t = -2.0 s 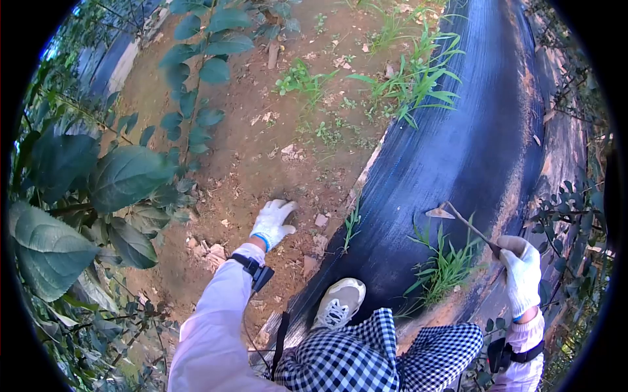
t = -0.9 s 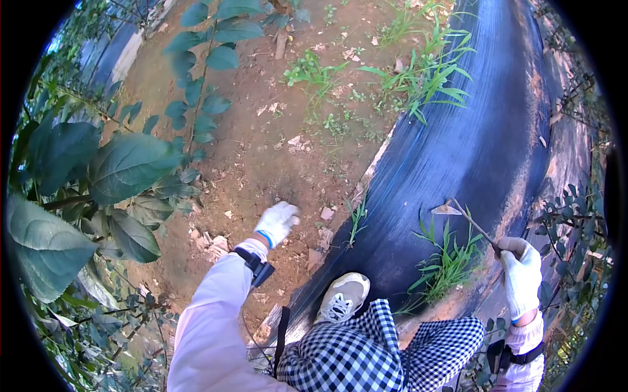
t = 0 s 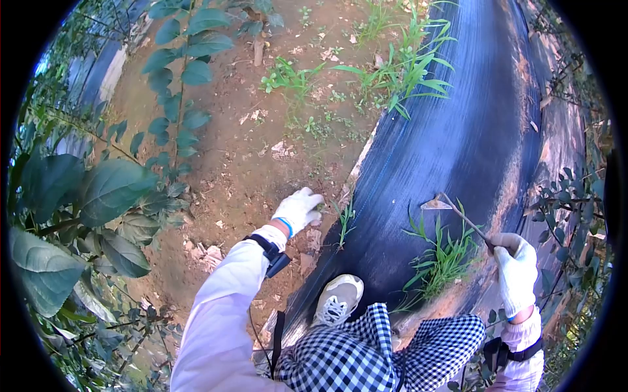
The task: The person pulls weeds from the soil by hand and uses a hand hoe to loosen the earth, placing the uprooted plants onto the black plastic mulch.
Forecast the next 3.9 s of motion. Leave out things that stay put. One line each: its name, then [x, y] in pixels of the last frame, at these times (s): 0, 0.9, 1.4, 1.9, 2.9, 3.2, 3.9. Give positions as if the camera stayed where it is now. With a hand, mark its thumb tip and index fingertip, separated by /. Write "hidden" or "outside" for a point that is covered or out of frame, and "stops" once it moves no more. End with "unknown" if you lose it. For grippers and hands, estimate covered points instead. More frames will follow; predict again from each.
small hand hoe: [467, 220] [469, 222] [470, 219] [469, 214] [468, 208] [471, 210] [474, 210]
bunch of small leafy weeds: [289, 77] [289, 77] [289, 77] [289, 77] [289, 77] [289, 77] [279, 96]
left hand: [315, 213]/[318, 202] [355, 234]/[346, 229] [286, 146]/[276, 136] [290, 120]/[287, 111] [263, 91]/[258, 86] [263, 85]/[259, 81] [274, 111]/[273, 107]
right hand: [500, 250]/[495, 244] [501, 251]/[496, 243] [505, 248]/[501, 241] [506, 246]/[504, 237] [510, 235]/[510, 228] [512, 237]/[510, 230] [517, 235]/[519, 227]

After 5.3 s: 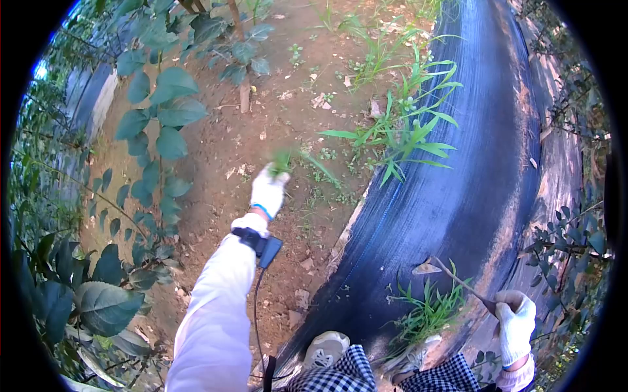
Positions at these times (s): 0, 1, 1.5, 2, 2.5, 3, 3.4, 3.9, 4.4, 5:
small hand hoe: [461, 283] [463, 289] [464, 287] [464, 288] [463, 290] [519, 259] [476, 274] [473, 269] stops
bunch of small leafy weeds: [284, 162] [306, 141] [331, 164] [352, 196] [369, 202] hidden hidden hidden hidden hidden
left hand: [286, 179]/[284, 169] [311, 159]/[304, 147] [330, 180]/[331, 164] [339, 201]/[346, 187] [352, 204]/[362, 193] [399, 283]/[405, 260] [296, 229]/[296, 213] [279, 188]/[277, 177] [294, 168]/[292, 161] [309, 149]/[306, 142]
right hand: [503, 306]/[502, 299] [496, 317]/[495, 309] [498, 318]/[496, 312] [499, 315]/[497, 309] [495, 321]/[493, 313] [532, 310]/[533, 298] [506, 304]/[504, 293] [508, 298]/[506, 289] stops

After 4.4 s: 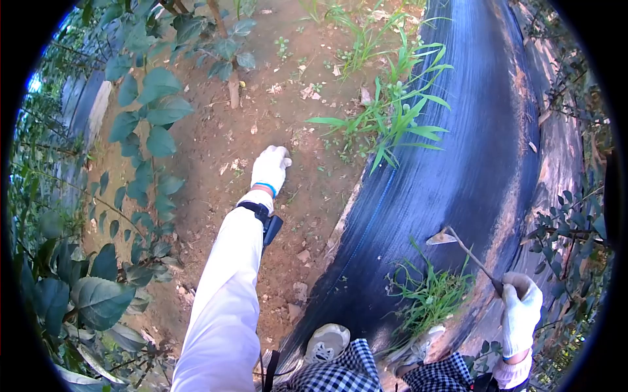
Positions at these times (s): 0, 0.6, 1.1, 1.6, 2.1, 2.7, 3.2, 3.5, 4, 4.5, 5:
small hand hoe: [473, 257] [474, 255] [474, 256] [419, 273] [271, 329] [352, 293] [476, 249] [477, 244] [477, 239] stops
left hand: [286, 159]/[283, 153] [300, 140]/[297, 134] [288, 204]/[289, 191] [280, 194]/[279, 184] [243, 174]/[237, 164] [274, 178]/[270, 171] [277, 205]/[274, 196] [274, 203]/[272, 195] [262, 178]/[261, 168] [298, 227]/[298, 212] [334, 229]/[331, 203]
right hand: [509, 288]/[507, 279] [510, 287]/[507, 280] [507, 288]/[505, 280] [447, 350]/[440, 335] outside outside/[379, 347] [488, 300]/[491, 284] [496, 287]/[497, 278] [501, 280]/[504, 271] stops

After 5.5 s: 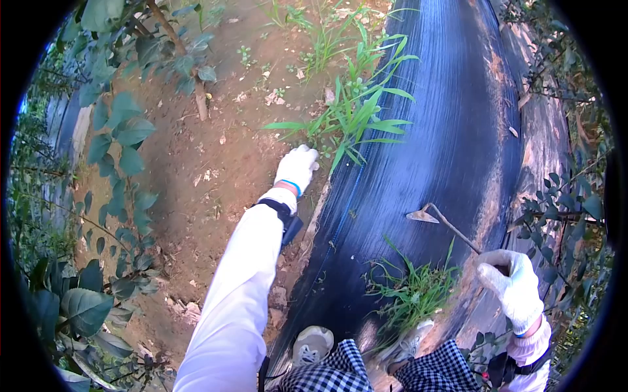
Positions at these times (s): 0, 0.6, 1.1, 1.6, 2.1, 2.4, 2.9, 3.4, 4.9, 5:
small hand hoe: [455, 229] [455, 221] [456, 220] [457, 218] [459, 221] [460, 224] [513, 235] [584, 252] [495, 112] [494, 113]
broad-bladed grass clump: [350, 122] [350, 123] [361, 134] [358, 139] [352, 114] [345, 159] [378, 178] stops
left hand: [314, 166]/[313, 156] [302, 135]/[305, 127] [318, 144]/[322, 136] [324, 158]/[325, 146] [330, 142]/[330, 138] [330, 172]/[327, 158] [371, 212]/[376, 179] [322, 213]/[318, 180] [249, 73]/[243, 71] [253, 68]/[248, 62]
right hand: [480, 273]/[481, 267] [486, 265]/[486, 259] [485, 263]/[487, 256] [488, 254]/[490, 249] [488, 258]/[488, 254] [483, 259]/[485, 257] [531, 335]/[529, 308] unknown

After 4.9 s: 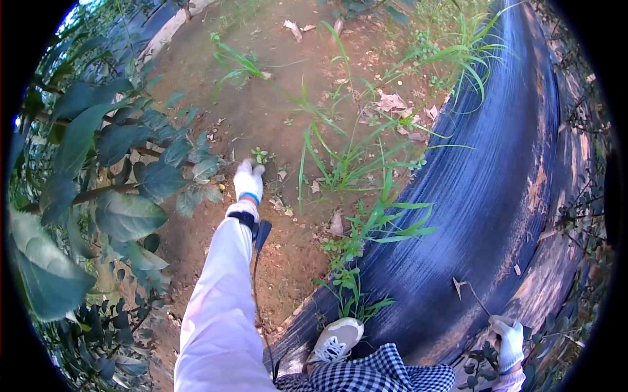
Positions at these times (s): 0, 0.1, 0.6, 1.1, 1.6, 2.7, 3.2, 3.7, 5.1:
bunch of grass and leafy weeds: [343, 169] [343, 169] [343, 169] [343, 169] [341, 171] [369, 206] [358, 216] [370, 210] [299, 187]
left hand: [262, 170]/[257, 164] [267, 164]/[264, 153] [283, 169]/[281, 160] [292, 196]/[291, 185] [322, 194]/[321, 180] [342, 191]/[346, 179] [318, 207]/[320, 197] [345, 220]/[351, 209] [298, 228]/[295, 213]
right hand: [497, 323]/[492, 320] [496, 323]/[492, 321] [493, 318]/[490, 318] [490, 337]/[487, 329] [483, 336]/[480, 327] [483, 334]/[480, 327] [482, 335]/[479, 326] [480, 337]/[478, 329] [476, 339]/[475, 330]

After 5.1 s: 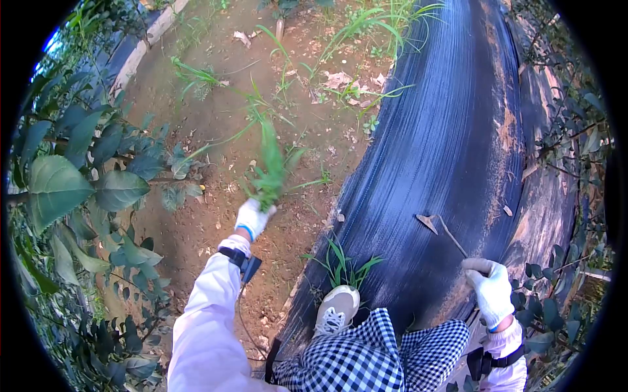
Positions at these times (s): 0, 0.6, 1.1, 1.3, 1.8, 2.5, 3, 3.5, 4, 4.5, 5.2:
small hand hoe: [454, 240] [453, 239] [453, 237] [454, 237] [456, 234] [457, 224] [456, 216] [461, 206] [464, 206] [466, 212] [483, 196]
bunch of grass and leafy weeds: [271, 174] [291, 171] [359, 178] [351, 160] [420, 292] stops
bunch of long thin grass: [257, 106] [257, 106] [257, 106] [257, 106] [257, 106] [265, 102] [294, 74] [324, 55] [371, 71] [386, 79] [404, 84]
left hand: [275, 209]/[270, 196] [289, 202]/[287, 187] [329, 190]/[331, 177] [334, 177]/[333, 170] [329, 189]/[325, 171] [276, 114]/[263, 106] [295, 109]/[286, 99] [311, 85]/[307, 80] [335, 98]/[333, 92] [349, 116]/[350, 106] [386, 131]/[382, 129]
right hand: [471, 273]/[467, 264] [472, 270]/[467, 262] [471, 270]/[467, 263] [471, 270]/[468, 263] [482, 268]/[475, 261] [487, 258]/[481, 252] [492, 244]/[484, 241] [501, 223]/[492, 224] [503, 226]/[495, 225] [500, 235]/[493, 235] [523, 235]/[516, 229]

